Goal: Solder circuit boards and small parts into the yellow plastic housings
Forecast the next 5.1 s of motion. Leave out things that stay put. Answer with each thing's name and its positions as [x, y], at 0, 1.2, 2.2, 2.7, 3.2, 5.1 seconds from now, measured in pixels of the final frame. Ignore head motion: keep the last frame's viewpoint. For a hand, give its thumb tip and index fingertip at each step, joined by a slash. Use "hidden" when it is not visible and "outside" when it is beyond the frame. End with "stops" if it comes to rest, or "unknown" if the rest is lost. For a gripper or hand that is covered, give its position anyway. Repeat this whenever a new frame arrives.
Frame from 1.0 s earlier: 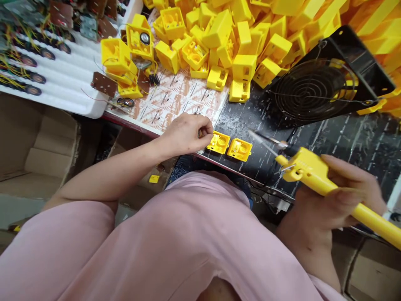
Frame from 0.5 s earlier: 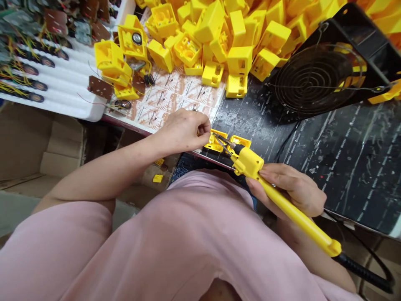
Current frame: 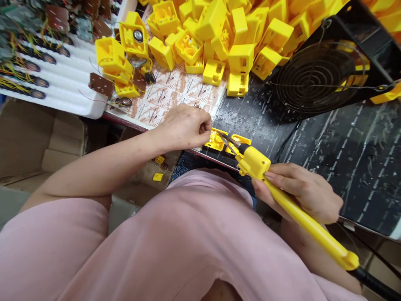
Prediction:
yellow soldering gun: [269, 180] [294, 181] [300, 186] [299, 172] [299, 160] [267, 131]
left hand: [204, 131]/[205, 132] [204, 136]/[204, 139] [204, 138]/[202, 140] [200, 127]/[205, 115] [146, 116]/[149, 119] unknown
right hand: [250, 175]/[262, 181] [278, 174]/[296, 169] [291, 190]/[283, 187] unknown

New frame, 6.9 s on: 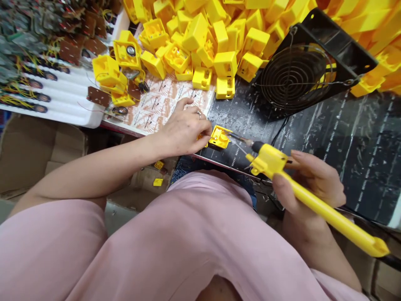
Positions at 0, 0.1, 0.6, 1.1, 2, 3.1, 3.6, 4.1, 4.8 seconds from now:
yellow soldering gun: [288, 180] [279, 183] [264, 181] [278, 177] [266, 175] [293, 166] [289, 166] [286, 146] [247, 116]
yellow plastic housing: [204, 142] [204, 142] [203, 143] [203, 144] hidden [160, 157] hidden hidden hidden
yellow plastic housing: [220, 137] [220, 137] [220, 137] [220, 137] [220, 137] [177, 159] hidden hidden hidden
yellow plastic housing: [177, 59] [177, 59] [177, 59] [177, 59] [177, 59] [177, 59] [183, 63] [222, 130] [229, 129]
yellow plastic housing: hidden hidden hidden hidden hidden hidden hidden [216, 108] [193, 105]
left hand: [208, 133]/[205, 136] [208, 133]/[204, 137] [207, 134]/[205, 137] [207, 134]/[207, 137] [213, 128]/[211, 130] [181, 156]/[193, 142] [193, 79]/[183, 46] [220, 140]/[228, 106] [198, 117]/[208, 100]
right hand: [272, 169]/[286, 154] [257, 177]/[272, 170] [251, 179]/[260, 185] [260, 171]/[276, 159] [248, 169]/[261, 172] [271, 157]/[293, 150] [273, 156]/[296, 144] [252, 152]/[253, 143] [220, 136]/[224, 116]

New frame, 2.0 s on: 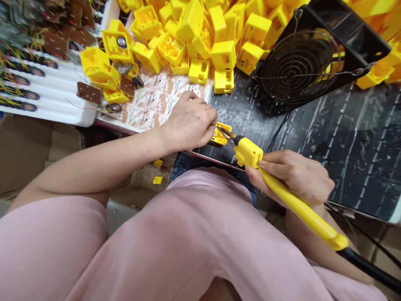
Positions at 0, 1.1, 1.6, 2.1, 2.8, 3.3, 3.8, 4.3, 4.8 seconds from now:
yellow soldering gun: [266, 174] [295, 163] [291, 164] [289, 143] [247, 112] [207, 81] [202, 76] [242, 116] [197, 112]
yellow plastic housing: [221, 134] [174, 158] hidden hidden hidden hidden hidden hidden hidden
yellow plastic housing: [172, 48] [172, 48] [179, 55] [221, 127] [229, 125] [192, 100] [204, 108] [217, 116] [230, 125]
yellow plastic housing: hidden hidden hidden [214, 103] [189, 101] [178, 104] [192, 90] [207, 119] hidden
yellow housing with round speaker: [118, 43] [118, 43] [118, 43] [118, 43] [118, 43] [132, 46] [121, 52] [184, 130] [184, 131]
left hand: [212, 124]/[210, 127] [178, 154]/[190, 140] [190, 73]/[178, 36] [219, 137]/[227, 101] [195, 114]/[206, 95] [149, 48]/[132, 37] [135, 79]/[135, 41] [172, 139]/[172, 103] [171, 126]/[178, 128]
right hand: [248, 167]/[262, 171] [272, 155]/[295, 147] [274, 154]/[299, 141] [252, 150]/[254, 141] [218, 133]/[222, 111] [193, 118]/[187, 98] [194, 106]/[188, 89] [215, 142]/[216, 124] [189, 136]/[177, 123]

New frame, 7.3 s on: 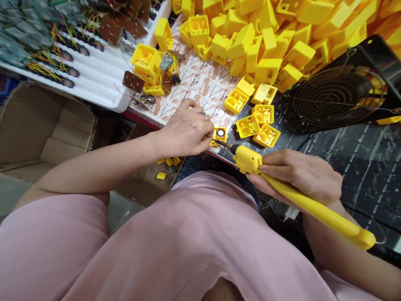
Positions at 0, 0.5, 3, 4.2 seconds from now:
yellow soldering gun: [266, 174] [291, 174] [256, 119] [274, 132]
yellow plastic housing: [146, 60] [146, 60] outside [239, 128]
yellow plastic housing: hidden hidden [180, 42] [207, 84]
left hand: [208, 134]/[204, 138] [208, 135]/[203, 138] outside [210, 116]/[215, 115]
right hand: [247, 172]/[260, 175] [278, 179]/[279, 175] [241, 131]/[234, 122] [232, 148]/[247, 132]

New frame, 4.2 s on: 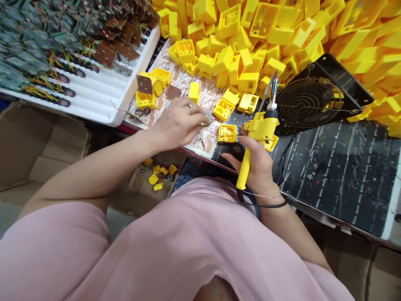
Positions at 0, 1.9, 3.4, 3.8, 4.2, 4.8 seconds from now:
yellow soldering gun: [258, 135] hidden [285, 199] [275, 197] [275, 199] [301, 147]
yellow plastic housing: [227, 134] [228, 153] stops
brown circuit board: hidden hidden [219, 156] [227, 154] [237, 152] [263, 147]
left hand: [201, 125]/[205, 124] [220, 151]/[218, 143] [221, 149]/[216, 149] [221, 149]/[215, 151] [220, 149]/[213, 152] [299, 141]/[252, 136]

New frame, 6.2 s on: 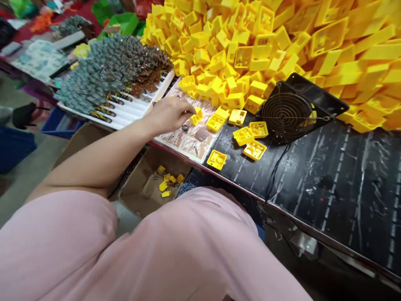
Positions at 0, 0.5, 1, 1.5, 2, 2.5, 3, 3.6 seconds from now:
yellow soldering gun: hidden [288, 168] [245, 145] [222, 154] [222, 151] [219, 161] [218, 157] [219, 150]
yellow plastic housing: [217, 160] [217, 160] [234, 155] [235, 153] [236, 152] stops
yellow plastic housing: [196, 116] [194, 114] [198, 124] [191, 147] [190, 152] [192, 152] [194, 147] [191, 169]
green circuit board with speaker: hidden hidden hidden [209, 151] [208, 151] [204, 162] stops
left hand: [191, 112]/[194, 113] [186, 112]/[191, 106] [189, 121]/[197, 112] [188, 148]/[195, 138] [190, 153]/[197, 144] [195, 158]/[201, 146] [195, 160]/[199, 165] [196, 162]/[199, 162]

